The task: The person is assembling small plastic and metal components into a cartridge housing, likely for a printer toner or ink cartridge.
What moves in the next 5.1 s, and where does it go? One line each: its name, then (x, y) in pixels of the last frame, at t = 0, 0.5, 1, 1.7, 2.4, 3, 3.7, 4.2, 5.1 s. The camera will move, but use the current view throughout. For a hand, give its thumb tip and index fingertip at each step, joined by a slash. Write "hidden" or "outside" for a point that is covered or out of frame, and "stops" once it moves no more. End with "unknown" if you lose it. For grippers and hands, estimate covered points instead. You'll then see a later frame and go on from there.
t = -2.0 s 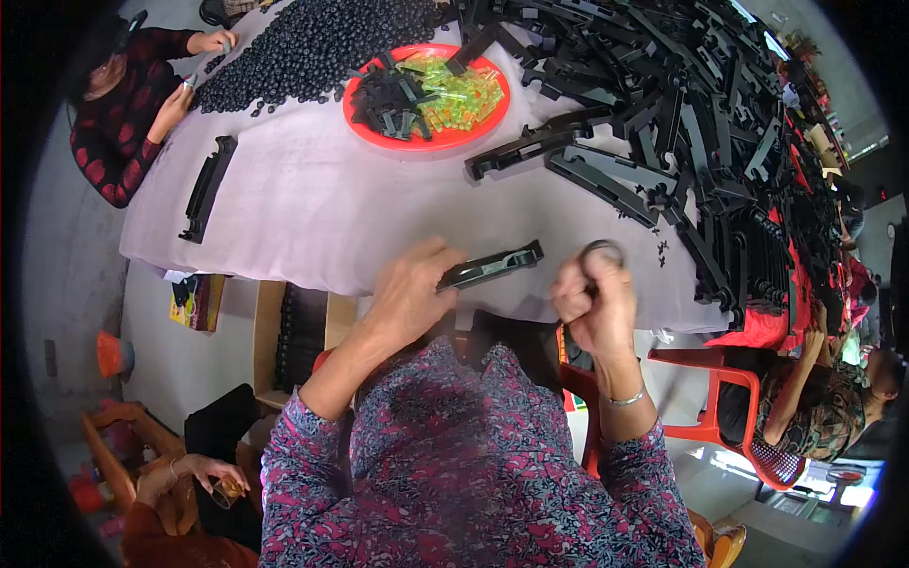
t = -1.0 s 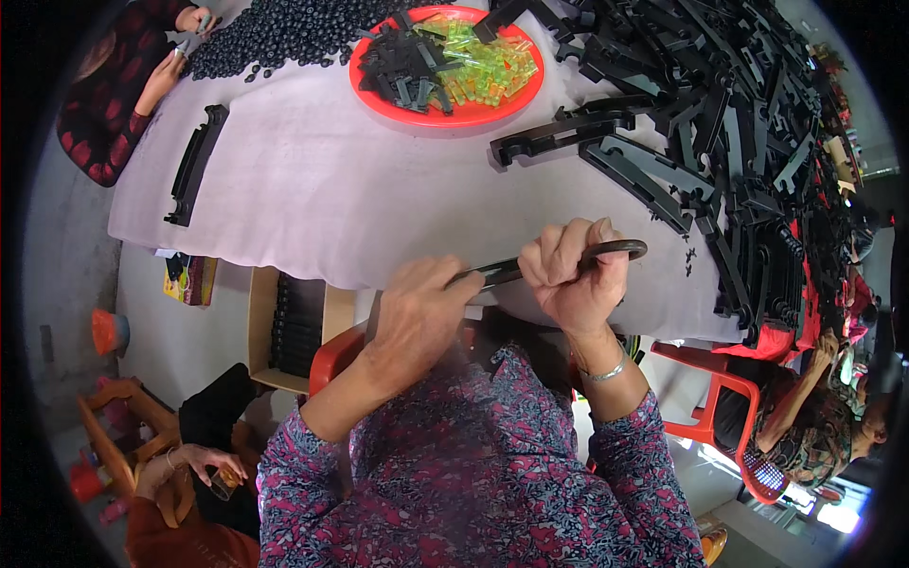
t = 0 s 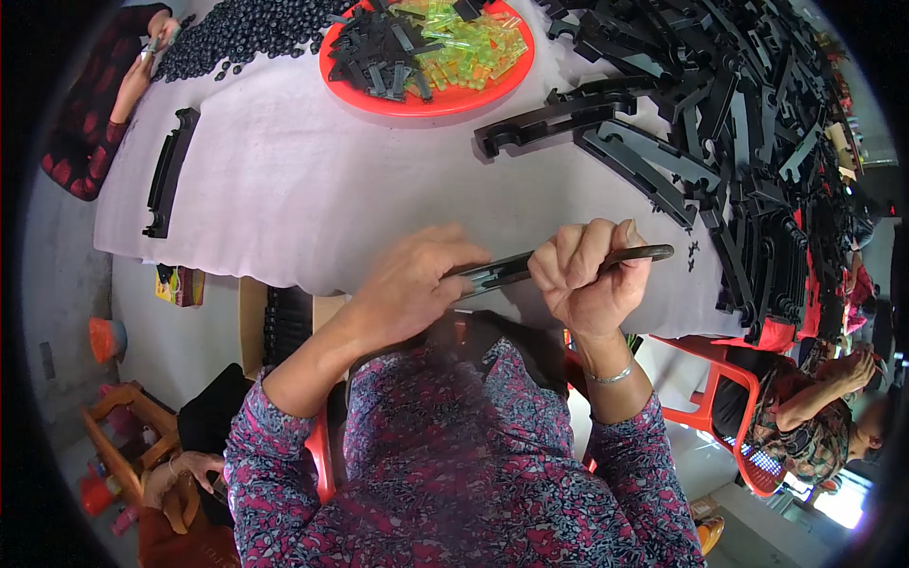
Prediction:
metal rod tool with ring handle: (579, 263) (599, 261) (594, 266) (586, 267) (587, 259) (591, 260) (596, 256) (597, 248) (591, 238)
left hand: (467, 285)/(482, 259) (478, 282)/(479, 262) (490, 285)/(485, 269) (496, 284)/(493, 265) (494, 282)/(499, 262) (493, 282)/(501, 262) (493, 286)/(502, 264) (495, 284)/(508, 261) (493, 275)/(497, 254)
right hand: (638, 217)/(586, 282) (670, 219)/(616, 279) (666, 223)/(605, 286) (630, 227)/(600, 270) (638, 207)/(605, 262) (646, 206)/(603, 272) (648, 204)/(604, 269) (648, 202)/(611, 249) (641, 191)/(602, 237)

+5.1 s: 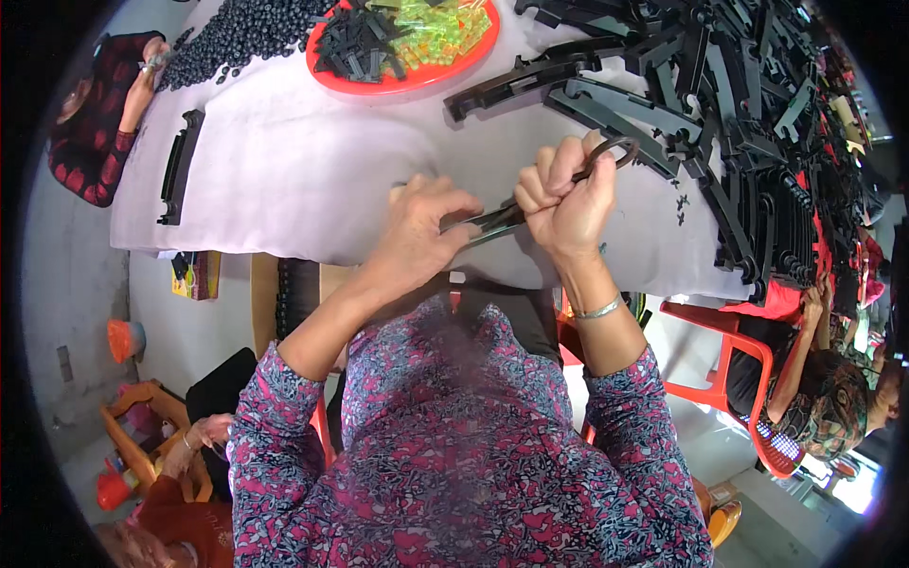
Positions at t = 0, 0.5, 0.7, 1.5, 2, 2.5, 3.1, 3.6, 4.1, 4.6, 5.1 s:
long black plastic housing: (479, 229) (461, 239) (446, 238) (404, 235) (414, 246) (437, 290) (397, 267) (211, 156) (188, 161) stops
metal rod tool with ring handle: (560, 186) (624, 209) (574, 244) (504, 263) (466, 290) (468, 313) (441, 309) (509, 295) (569, 240) (629, 181) (630, 181)
left hand: (472, 232)/(475, 212) (444, 264)/(440, 233) (431, 260)/(428, 231) (398, 257)/(396, 223) (401, 261)/(404, 224) (433, 288)/(452, 249) (403, 263)/(408, 220) (220, 177)/(204, 164) (215, 169)/(193, 154) (396, 207)/(390, 192) (406, 210)/(403, 198)
right hand: (605, 136)/(571, 184) (663, 148)/(630, 191) (566, 188)/(526, 219) (476, 203)/(455, 227) (432, 306)/(418, 245) (454, 324)/(440, 283) (430, 312)/(396, 263) (460, 291)/(466, 274) (545, 228)/(558, 226) (602, 159)/(606, 140) (514, 97)/(497, 78)

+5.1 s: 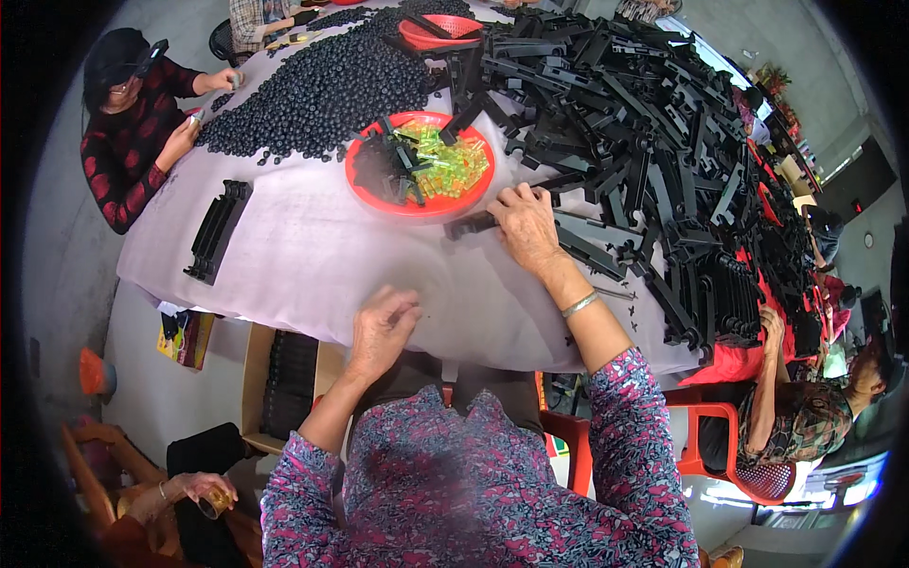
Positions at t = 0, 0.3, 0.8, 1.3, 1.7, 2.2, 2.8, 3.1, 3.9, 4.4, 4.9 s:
long black plastic housing: (494, 217) (442, 282) (435, 303) (452, 290) (461, 302) (456, 301) (457, 309) (458, 315) stops
small translucent green vial: hidden hidden hidden hidden hidden hidden (469, 188) (483, 303) (462, 317) (473, 316) (470, 315)
left hand: (416, 313)/(414, 302) (393, 302)/(392, 284) (416, 316)/(413, 289) (399, 331)/(395, 315) (437, 316)/(434, 278) (447, 318)/(444, 285) (444, 328)/(443, 298) (446, 334)/(446, 306) (454, 331)/(458, 308) (462, 319)/(459, 316) (458, 318)/(462, 309)
right hand: (499, 227)/(488, 212) (449, 304)/(430, 293) (434, 338)/(461, 290) (478, 313)/(478, 283) (491, 285)/(492, 265) (477, 178)/(476, 174) (475, 189)/(481, 186) (496, 298)/(497, 292) (476, 315)/(480, 309) (480, 314)/(484, 311) (486, 330)/(479, 313)

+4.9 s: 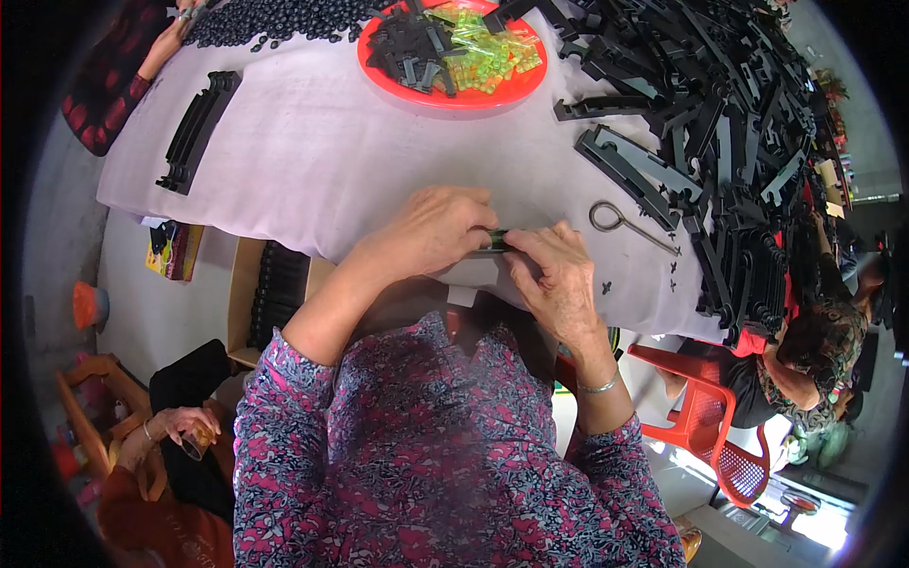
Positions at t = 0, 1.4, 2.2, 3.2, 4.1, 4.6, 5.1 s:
metal rod tool with ring handle: (633, 227) (638, 203) (543, 210) (548, 224) (585, 203) (568, 202) (568, 202)
left hand: (482, 239)/(487, 227) (464, 263)/(474, 230) stops
right hand: (515, 259)/(510, 238) (623, 216)/(618, 206) (597, 159)/(560, 215) (587, 172)/(566, 235) (549, 164)/(562, 193) (452, 92)/(469, 86) (463, 85)/(470, 81)

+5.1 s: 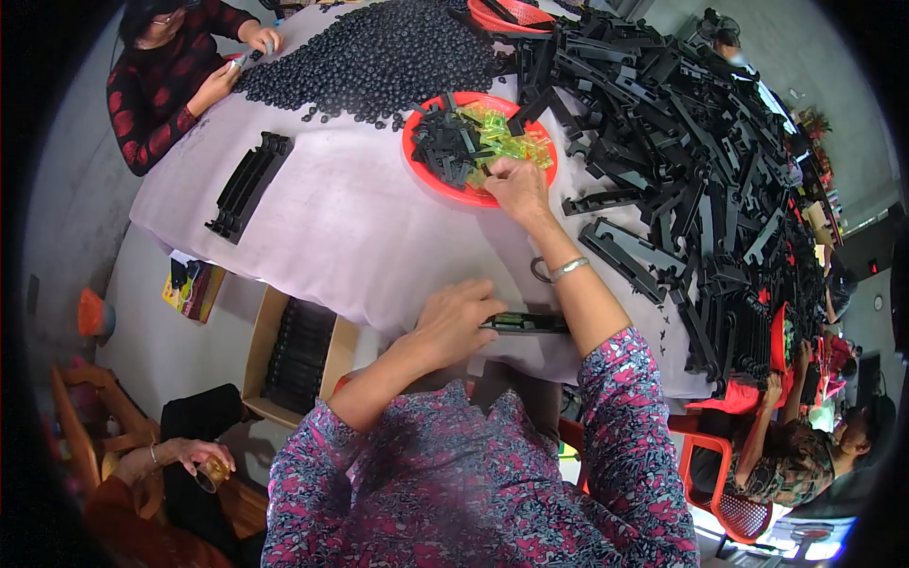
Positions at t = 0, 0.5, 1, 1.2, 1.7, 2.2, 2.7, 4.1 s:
small flat black plastic strip: (484, 172) (515, 308) (509, 301) (514, 305) (533, 318) (503, 318) (501, 318) (510, 322)
left hand: (486, 335)/(499, 309) (501, 309)/(501, 288) (497, 309)/(497, 296) (503, 322)/(505, 306) (493, 336)/(499, 298) (487, 335)/(490, 308) (484, 338)/(488, 310) (470, 339)/(490, 323)
right hand: (484, 182)/(489, 179) (524, 313)/(522, 302) (524, 307)/(527, 294) (527, 307)/(529, 307) (542, 315)/(544, 329) (523, 313)/(531, 333) (523, 313)/(531, 327) (533, 323)/(535, 318)

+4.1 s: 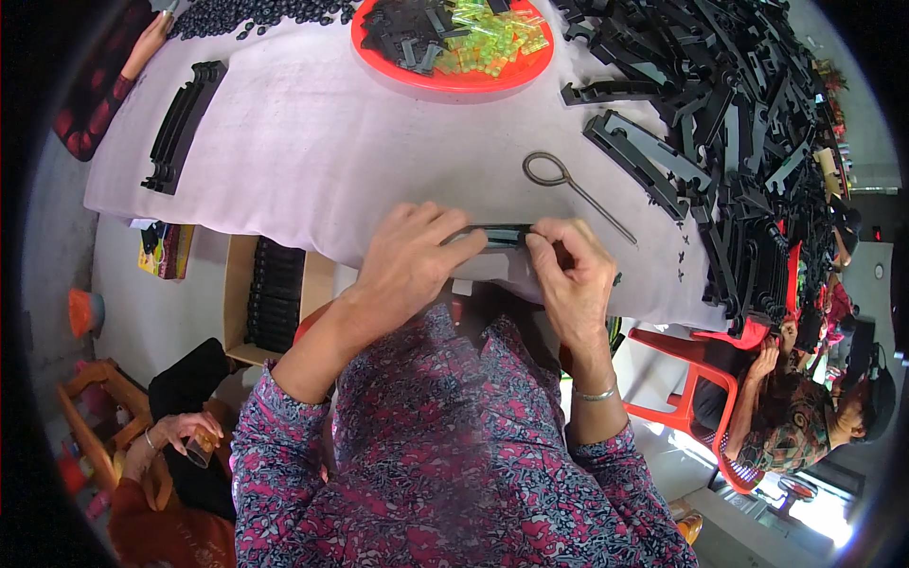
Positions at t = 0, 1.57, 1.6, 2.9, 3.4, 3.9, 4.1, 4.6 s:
long black plastic housing: (503, 237) (499, 236) (499, 237) (504, 230) (504, 228) (506, 221) (514, 219) (506, 219)
right hand: (533, 238)/(536, 231) (506, 233)/(516, 234) (506, 233)/(518, 235) (503, 263)/(523, 224) (502, 258)/(524, 223) (495, 261)/(501, 233) (486, 259)/(485, 235) (485, 253)/(490, 245)

